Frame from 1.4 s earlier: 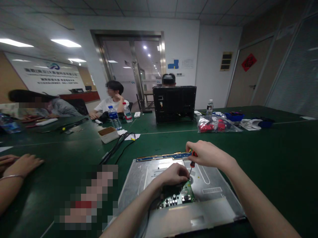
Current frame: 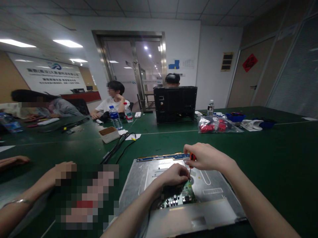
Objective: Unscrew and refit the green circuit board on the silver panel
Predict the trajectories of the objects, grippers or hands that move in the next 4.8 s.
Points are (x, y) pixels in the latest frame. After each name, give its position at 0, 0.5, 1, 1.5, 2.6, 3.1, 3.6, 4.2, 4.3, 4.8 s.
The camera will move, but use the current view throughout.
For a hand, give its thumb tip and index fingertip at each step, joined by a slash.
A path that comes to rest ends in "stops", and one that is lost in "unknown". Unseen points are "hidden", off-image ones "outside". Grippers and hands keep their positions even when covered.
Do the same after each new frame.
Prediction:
right hand: (187, 162)/(187, 156) (188, 159)/(190, 156) (192, 161)/(187, 156) (194, 164)/(186, 158) (192, 164)/(186, 157) (193, 162)/(188, 157) (194, 161)/(191, 157) (193, 163)/(189, 160) (192, 161)/(188, 159) (186, 165)/(186, 156)

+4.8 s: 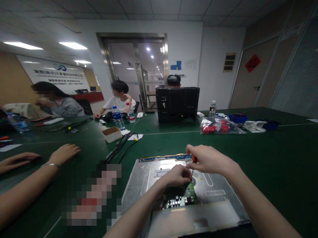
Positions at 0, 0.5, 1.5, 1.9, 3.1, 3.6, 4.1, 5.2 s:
right hand: (189, 166)/(189, 157) (191, 156)/(192, 155) (190, 159)/(192, 159) (192, 162)/(193, 156) (194, 168)/(189, 160) (195, 166)/(190, 159) (193, 170)/(190, 160) (195, 166)/(191, 159)

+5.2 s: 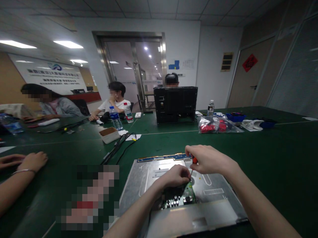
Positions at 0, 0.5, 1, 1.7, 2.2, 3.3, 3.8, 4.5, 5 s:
right hand: (193, 166)/(189, 158) (189, 161)/(190, 155) (193, 161)/(190, 156) (190, 159)/(187, 153) (193, 163)/(187, 157) (193, 165)/(187, 158) (189, 163)/(189, 156) (191, 161)/(187, 154) (184, 154)/(192, 157)

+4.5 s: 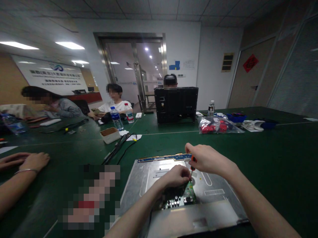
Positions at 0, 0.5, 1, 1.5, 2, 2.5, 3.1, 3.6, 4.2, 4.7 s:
right hand: (192, 162)/(188, 155) (185, 154)/(193, 158) (193, 162)/(189, 156) (186, 155)/(191, 160) (185, 164)/(189, 154) (188, 160)/(188, 155) (185, 163)/(190, 155) (191, 161)/(189, 155) (186, 164)/(190, 157) (192, 162)/(188, 155)

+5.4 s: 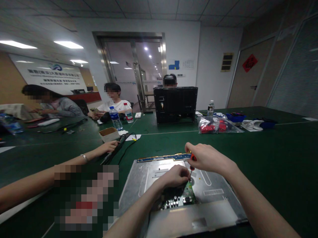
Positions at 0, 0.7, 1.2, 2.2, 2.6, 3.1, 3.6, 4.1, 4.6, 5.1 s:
right hand: (191, 160)/(188, 154) (186, 159)/(189, 157) (194, 165)/(185, 156) (187, 163)/(187, 157) (194, 165)/(184, 158) (190, 161)/(183, 157) (186, 161)/(187, 158) (193, 165)/(184, 158) (187, 160)/(190, 157) (193, 167)/(187, 157)

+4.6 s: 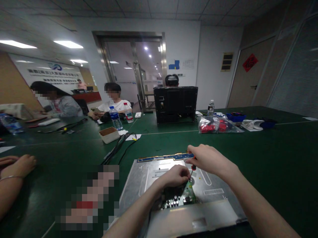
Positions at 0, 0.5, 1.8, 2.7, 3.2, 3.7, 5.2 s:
right hand: (187, 160)/(190, 157) (193, 166)/(187, 157) (191, 164)/(189, 156) (193, 161)/(190, 156) (190, 159)/(190, 157) (191, 159)/(189, 156) (186, 162)/(191, 158)

